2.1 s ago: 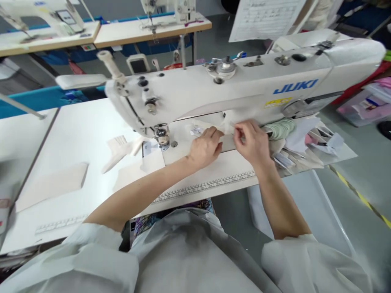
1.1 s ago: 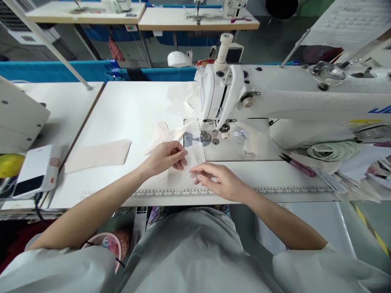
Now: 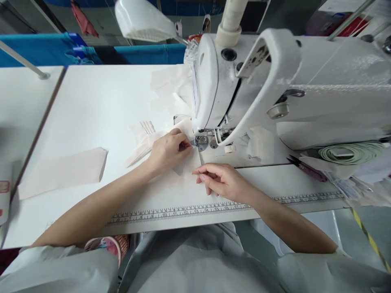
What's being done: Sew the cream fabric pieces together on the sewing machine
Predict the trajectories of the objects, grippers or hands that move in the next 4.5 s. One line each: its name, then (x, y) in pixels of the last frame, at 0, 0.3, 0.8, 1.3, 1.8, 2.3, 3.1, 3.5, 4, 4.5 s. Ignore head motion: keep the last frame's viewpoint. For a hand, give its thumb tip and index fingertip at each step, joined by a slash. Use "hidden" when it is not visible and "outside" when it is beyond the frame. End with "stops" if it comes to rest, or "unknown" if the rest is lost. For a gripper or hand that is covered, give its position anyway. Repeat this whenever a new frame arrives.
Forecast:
small sheer cream fabric strip: (191, 163) (191, 163) (191, 165) (190, 165) (196, 163) (195, 160) (197, 159) stops
left hand: (188, 146)/(186, 148) (188, 147)/(187, 148) (188, 146)/(187, 147) (188, 146)/(187, 146) (195, 173)/(197, 156) (196, 168)/(196, 150) (195, 166)/(197, 149) (194, 166)/(197, 149) stops
right hand: (199, 176)/(193, 177) (200, 176)/(195, 179) (207, 164)/(200, 158) (201, 167)/(197, 157) (201, 166)/(197, 157) (202, 161)/(198, 151) (203, 158)/(198, 149) (202, 157)/(198, 149) (217, 139)/(221, 145) (218, 137)/(222, 145)

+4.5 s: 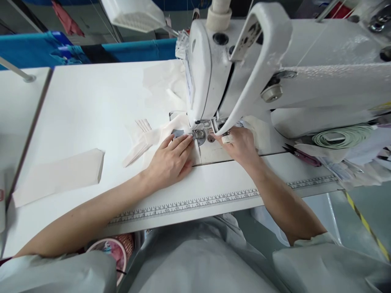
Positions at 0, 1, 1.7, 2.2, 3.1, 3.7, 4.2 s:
left hand: (191, 160)/(196, 144) (191, 162)/(191, 164) (193, 161)/(191, 164) (193, 162)/(192, 162) stops
right hand: (214, 130)/(219, 139) (203, 161)/(200, 161) (202, 160)/(200, 163) (201, 157)/(199, 160) (211, 168)/(205, 167) stops

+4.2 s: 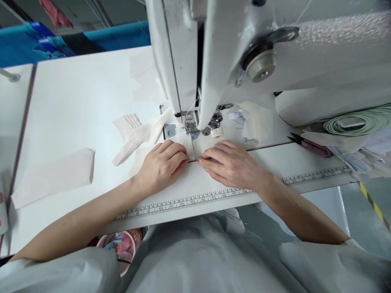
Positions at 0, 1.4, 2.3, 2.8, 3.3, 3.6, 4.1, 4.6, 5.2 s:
small sheer cream fabric strip: (186, 145) (186, 145) (184, 143) (183, 141) (179, 133) (177, 128) stops
cream fabric panel: (141, 160) (141, 161) (139, 162) (139, 160) (140, 154) (139, 152) (137, 151) stops
left hand: (187, 159)/(187, 161) (187, 158)/(190, 157) (186, 161)/(190, 159) (186, 162)/(190, 159) (185, 155)/(190, 152) (184, 148)/(188, 145) (187, 146)/(188, 146) stops
right hand: (207, 165)/(200, 165) (203, 166)/(196, 162) (203, 165)/(194, 162) (203, 166)/(194, 163) (200, 160)/(190, 154) (199, 156)/(189, 150) (205, 156)/(194, 152) (202, 156)/(193, 149) (204, 155)/(196, 150)

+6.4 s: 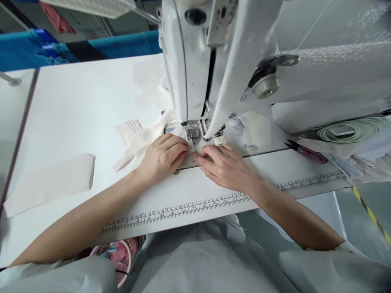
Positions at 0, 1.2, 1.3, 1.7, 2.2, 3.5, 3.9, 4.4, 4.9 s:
small sheer cream fabric strip: (183, 133) (182, 134) (182, 134) (182, 133) (181, 134) (182, 136) (179, 140) (179, 137) (175, 127)
cream fabric panel: (140, 155) (139, 156) (139, 156) (140, 157) (140, 157) (141, 157) (143, 163) (145, 160) (144, 154)
left hand: (187, 151)/(189, 151) (187, 150)/(189, 151) (187, 151)/(189, 152) (188, 150)/(189, 152) (189, 151)/(189, 153) (188, 156)/(188, 156) (191, 165)/(190, 157) (190, 164)/(190, 154) (186, 155)/(189, 148)
right hand: (203, 162)/(195, 156) (203, 162)/(196, 157) (203, 162)/(196, 157) (206, 161)/(196, 156) (204, 162)/(195, 157) (202, 161)/(195, 155) (200, 163)/(196, 156) (200, 161)/(192, 151) (199, 151)/(191, 141)

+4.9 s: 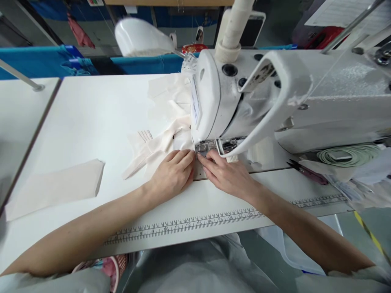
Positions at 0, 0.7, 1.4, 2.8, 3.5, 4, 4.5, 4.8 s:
cream fabric panel: (153, 164) (153, 160) (178, 136) (166, 142) stops
chain of sewn cream pieces: (148, 148) (148, 148) (167, 111) (153, 141) stops
cream fabric panel: hidden hidden hidden hidden hidden (68, 190) (60, 190) (55, 190)
left hand: (194, 168)/(197, 161) (192, 163)/(197, 154) (162, 137)/(180, 124) (188, 166)/(188, 165) (160, 175)/(162, 166) (68, 195)/(74, 192) (83, 192)/(83, 194) (90, 189)/(92, 191)
right hand: (207, 165)/(199, 154) (211, 148)/(218, 154) (213, 159)/(218, 166) (209, 177)/(206, 175) (204, 182)/(197, 172) (208, 176)/(199, 169) stops

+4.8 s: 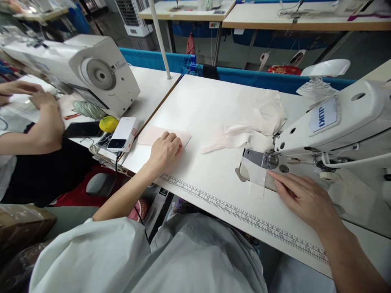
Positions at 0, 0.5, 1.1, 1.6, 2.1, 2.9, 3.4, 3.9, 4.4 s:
cream fabric panel: (166, 137) (166, 135) (187, 163) (199, 173) (198, 173) (186, 172) (185, 173) (190, 173) (197, 179)
left hand: (180, 146)/(179, 148) (182, 145)/(181, 149) (203, 195)/(206, 177) (224, 208)/(223, 183) (195, 206)/(195, 184) (185, 201)/(185, 180) (184, 199)/(184, 178) (187, 198)/(188, 177) (208, 209)/(219, 199)
right hand: (277, 182)/(267, 174) (278, 182)/(267, 173) (279, 182)/(270, 175) (277, 184)/(268, 177) (252, 190)/(240, 178) (190, 171)/(180, 159) (192, 169)/(178, 159) (196, 166)/(182, 154) (267, 212)/(250, 203)

